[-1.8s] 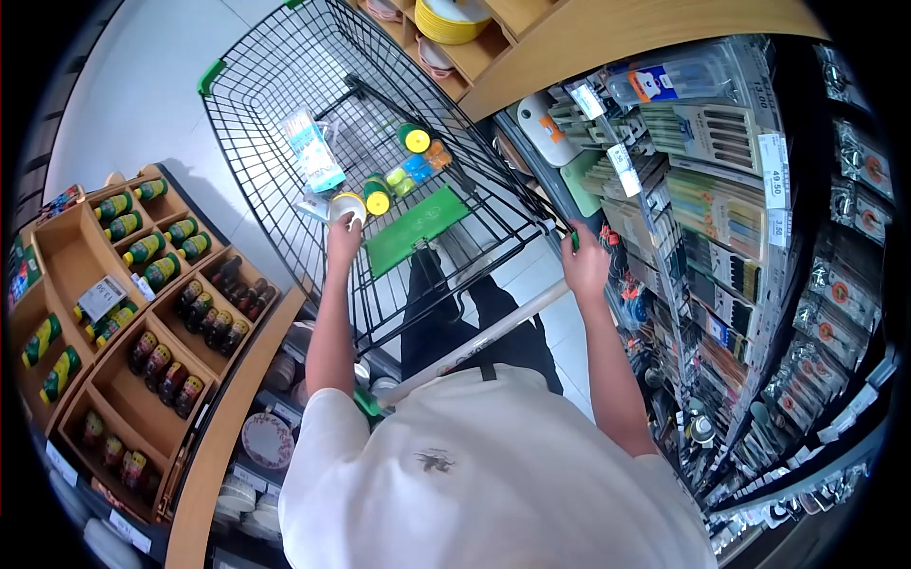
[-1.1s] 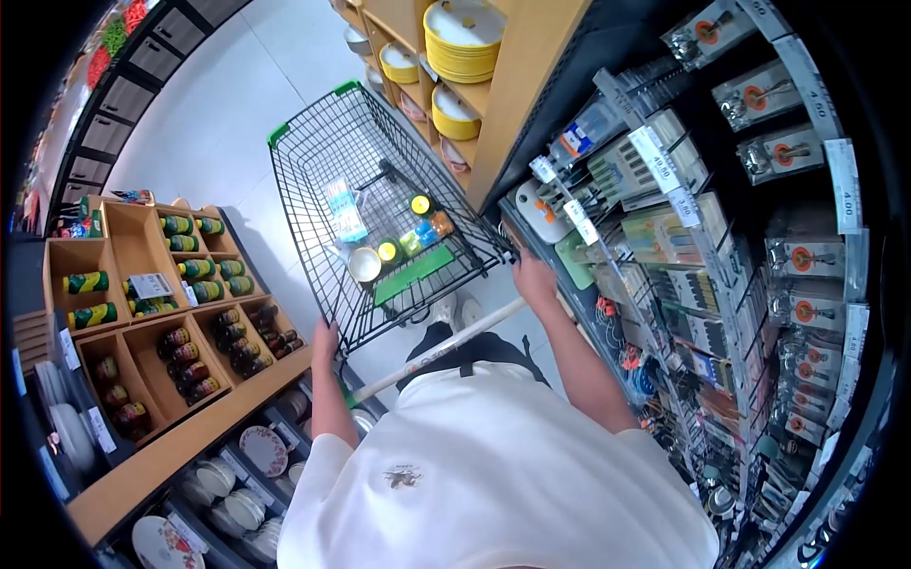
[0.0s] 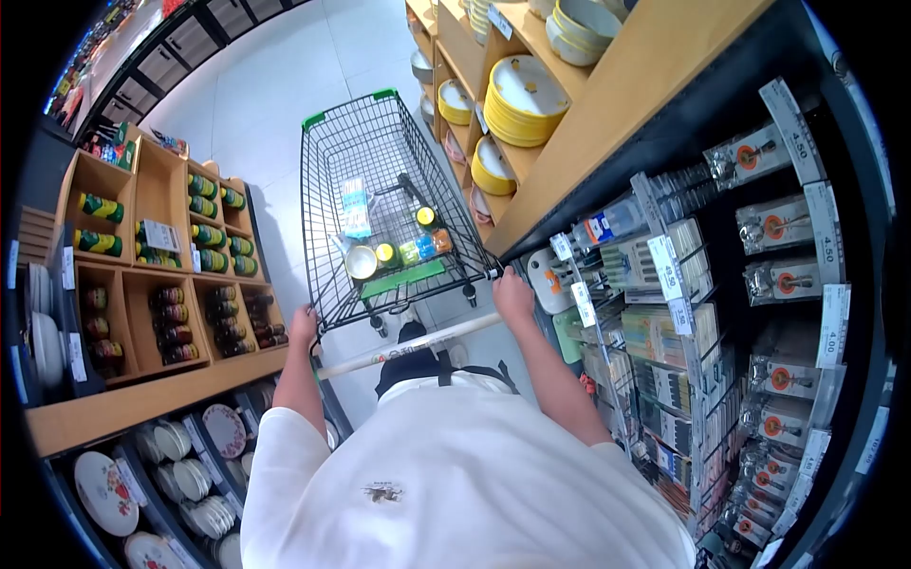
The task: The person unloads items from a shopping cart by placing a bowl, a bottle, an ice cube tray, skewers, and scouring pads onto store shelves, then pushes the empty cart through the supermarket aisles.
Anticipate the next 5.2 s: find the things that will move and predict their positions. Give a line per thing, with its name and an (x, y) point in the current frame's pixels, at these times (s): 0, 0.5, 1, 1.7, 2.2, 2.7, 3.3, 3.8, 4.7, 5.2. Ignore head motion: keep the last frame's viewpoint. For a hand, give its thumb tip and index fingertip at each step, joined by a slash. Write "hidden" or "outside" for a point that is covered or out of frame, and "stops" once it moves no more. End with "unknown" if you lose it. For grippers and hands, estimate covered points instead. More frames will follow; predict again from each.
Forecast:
black wire shopping cart with green trim: (383, 220) (371, 191) (359, 171) (345, 132) (337, 118) (331, 104) (323, 79) (320, 59) (316, 58) (325, 56)
stack of small yellow-rimmed white bowls: (360, 262) (360, 262) (360, 262) (360, 262) (360, 262) (360, 262) (360, 262) (360, 262) (308, 108) (313, 120)
left hand: (313, 309)/(311, 304) (301, 276)/(300, 270) (289, 239)/(288, 235) (279, 192)/(278, 191) (275, 175)/(273, 175) (267, 158)/(266, 160) (257, 117)/(258, 118) (257, 85)/(258, 88) (304, 109)/(301, 117) (307, 118)/(303, 127)
right hand: (499, 281)/(507, 280) (483, 241)/(489, 242) (460, 198)/(468, 200) (437, 135)/(443, 138) (424, 107)/(431, 111) (407, 86)/(415, 88) (380, 57)/(385, 58) (374, 44)/(378, 45) (346, 43)/(350, 40) (348, 46)/(350, 44)

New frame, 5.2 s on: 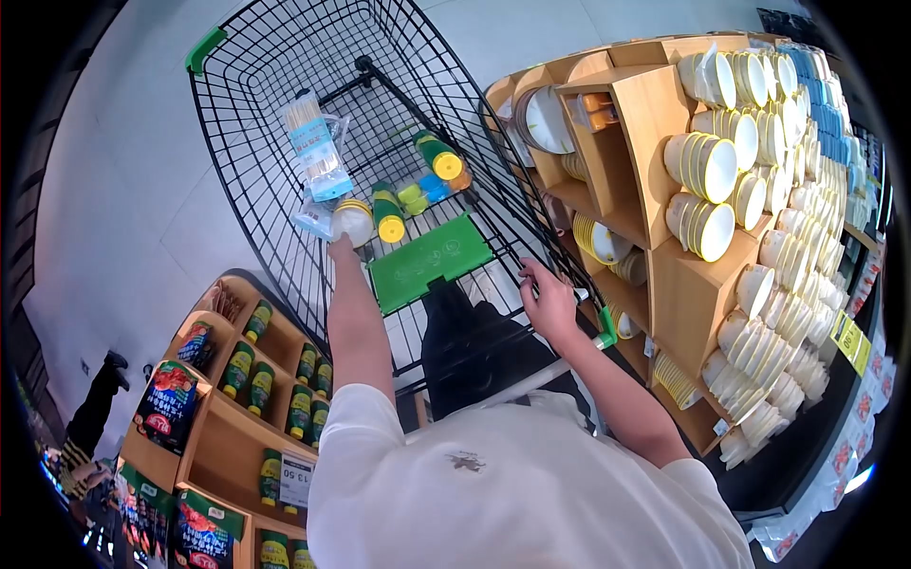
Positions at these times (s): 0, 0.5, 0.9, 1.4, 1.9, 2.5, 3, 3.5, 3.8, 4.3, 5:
black wire shopping cart with green trim: (373, 178) (373, 178) (373, 178) (373, 178) (373, 178) (373, 178) (373, 178) (373, 178) (373, 178) (373, 178) (402, 159)
stack of small yellow-rimmed white bowls: (352, 222) (357, 220) (358, 220) (362, 224) (350, 243) (480, 325) (622, 265) (644, 179) (678, 104) (669, 85) (692, 107)
left hand: (345, 230)/(338, 235) (352, 220)/(341, 223) (354, 226)/(342, 222) (356, 229)/(344, 221) (336, 253)/(325, 238) (458, 329)/(439, 298) (617, 281)/(594, 241) (640, 207)/(624, 173) (677, 129)/(653, 98) (668, 101)/(649, 83) (697, 126)/(646, 85)
right hand: (529, 281)/(525, 260) (533, 280)/(530, 260) (538, 277)/(534, 257) (538, 278)/(538, 255) (541, 280)/(544, 258) (518, 360)/(526, 286) (637, 271)/(647, 233) (691, 261)/(684, 224) (666, 278)/(659, 250) (657, 280)/(650, 260) (626, 289)/(615, 269)

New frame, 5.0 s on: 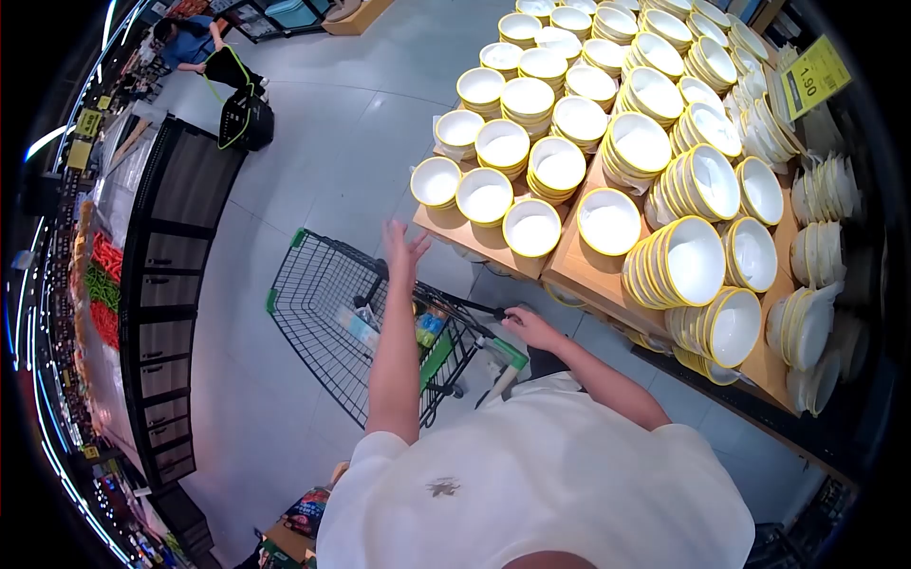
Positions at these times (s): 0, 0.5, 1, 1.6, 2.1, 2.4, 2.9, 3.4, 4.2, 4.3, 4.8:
black wire shopping cart with green trim: (382, 324) (377, 331) (373, 327) (365, 318) (358, 310) (355, 302) (355, 276) (346, 256) (332, 224) (326, 220) (312, 198)
left hand: (395, 221)/(388, 220) (371, 441)/(358, 444) (380, 445)/(386, 450) (363, 430)/(369, 436) (345, 421)/(350, 425) (339, 411)/(344, 417) (323, 379)/(328, 387) (306, 356)/(310, 364) (273, 310)/(277, 319) (267, 303)/(271, 311) (253, 267)/(256, 277)
right hand: (502, 322)/(504, 313) (468, 343)/(476, 322) (468, 326)/(475, 320) (450, 331)/(463, 331) (438, 327)/(451, 324) (426, 322)/(443, 323) (410, 288)/(427, 295) (396, 264)/(411, 272) (372, 240)/(387, 251) (359, 234)/(372, 248) (338, 213)/(350, 222)

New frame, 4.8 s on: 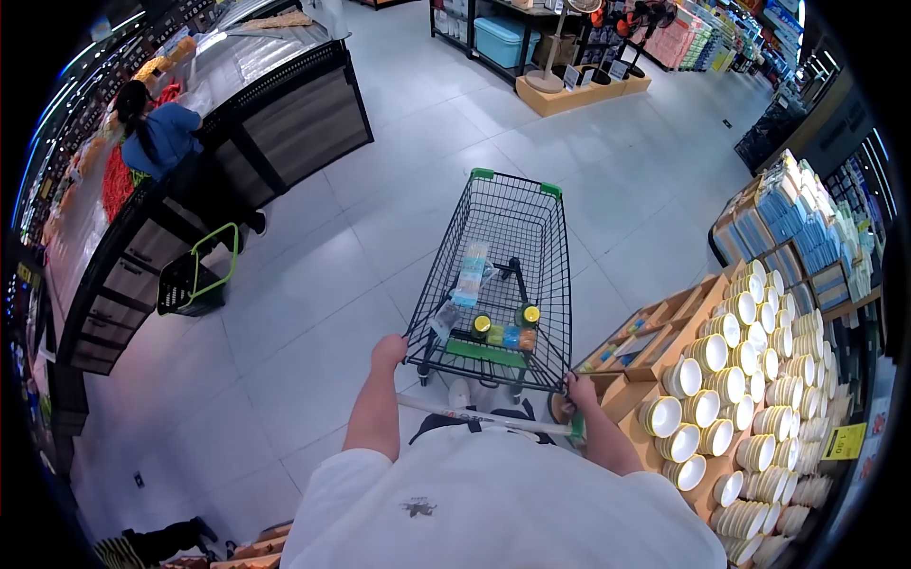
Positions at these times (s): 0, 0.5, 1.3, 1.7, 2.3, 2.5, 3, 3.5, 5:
black wire shopping cart with green trim: (492, 289) (521, 253) (570, 207) (589, 207) (602, 202) (603, 202) (585, 218) (553, 235) (476, 238)
left hand: (407, 339)/(399, 347) (428, 292)/(418, 303) (476, 212)/(464, 218) (493, 197)/(481, 202) (517, 171)/(507, 173) (522, 166)/(512, 167) (507, 170)/(497, 170) (487, 173)/(479, 172) (475, 170)/(474, 167)
right hand: (570, 373)/(569, 384) (580, 343)/(581, 357) (603, 288)/(598, 303) (610, 282)/(604, 295) (601, 273)/(591, 284) (594, 274)/(584, 284) (555, 287)/(543, 296) (496, 303)/(483, 308) (374, 255)/(367, 255)

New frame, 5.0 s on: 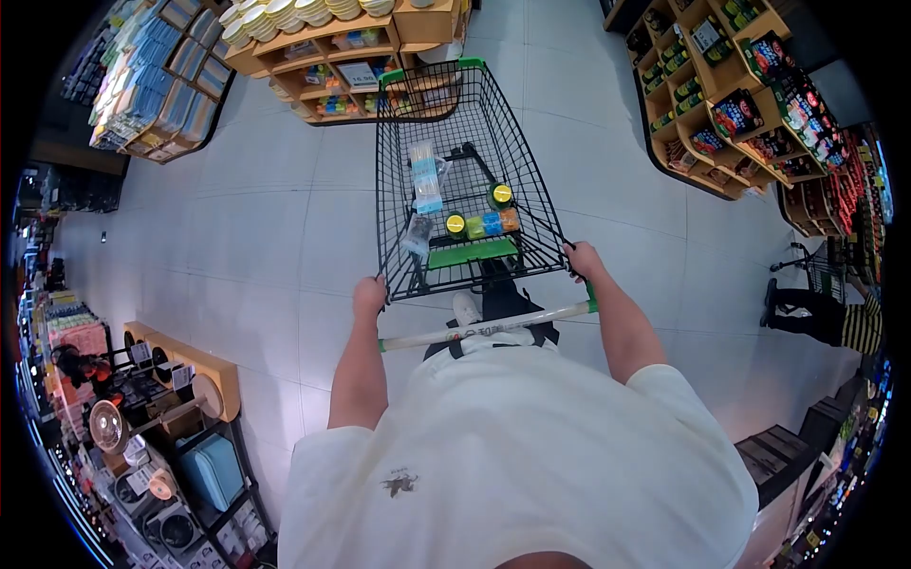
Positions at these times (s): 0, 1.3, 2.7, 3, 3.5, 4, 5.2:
black wire shopping cart with green trim: (455, 185) (553, 116) (577, 61) (582, 45) (595, 28) (614, 22) outside
left hand: (382, 276)/(378, 286) (430, 170)/(419, 182) (471, 96)/(459, 107) (479, 76)/(468, 86) (501, 49)/(490, 58) (524, 32)/(512, 39) (538, 0)/(528, 6)
right hand: (565, 247)/(568, 258) (611, 218)/(609, 236) (633, 155)/(630, 169) (635, 136)/(633, 151) (642, 115)/(640, 129) (655, 98)/(654, 110) (658, 41)/(659, 51)

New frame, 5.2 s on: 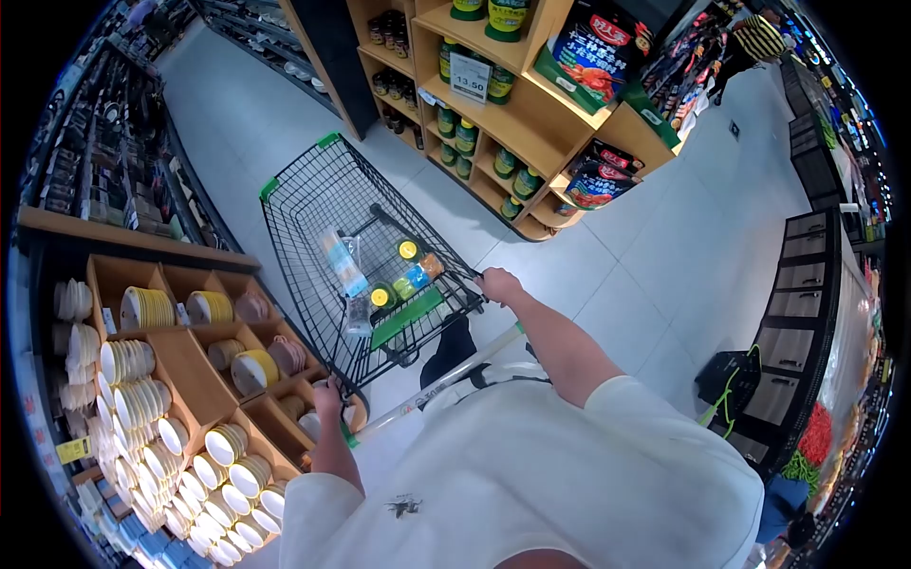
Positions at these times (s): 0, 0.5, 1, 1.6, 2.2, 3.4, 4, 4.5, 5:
black wire shopping cart with green trim: (367, 263) (344, 237) (342, 229) (345, 224) (343, 222) (338, 208) stops
green sauce bottle with yellow cap: (382, 297) (382, 297) (382, 297) (382, 297) (358, 248) (437, 157) (486, 154) (508, 99) (518, 105)
left hand: (330, 378)/(332, 388) (304, 342)/(307, 356) (305, 331)/(304, 339) (359, 257)/(341, 245) (357, 254)/(344, 251) (414, 146)/(401, 134) (484, 133)/(479, 131) (513, 107)/(502, 87) (524, 92)/(525, 88)
right hand: (477, 280)/(488, 291) (444, 240)/(456, 250) (439, 220)/(451, 230) (438, 218)/(452, 226) (440, 208)/(452, 219) (470, 184)/(459, 151) (506, 172)/(499, 162) (535, 208)/(537, 191) (567, 214)/(571, 202)

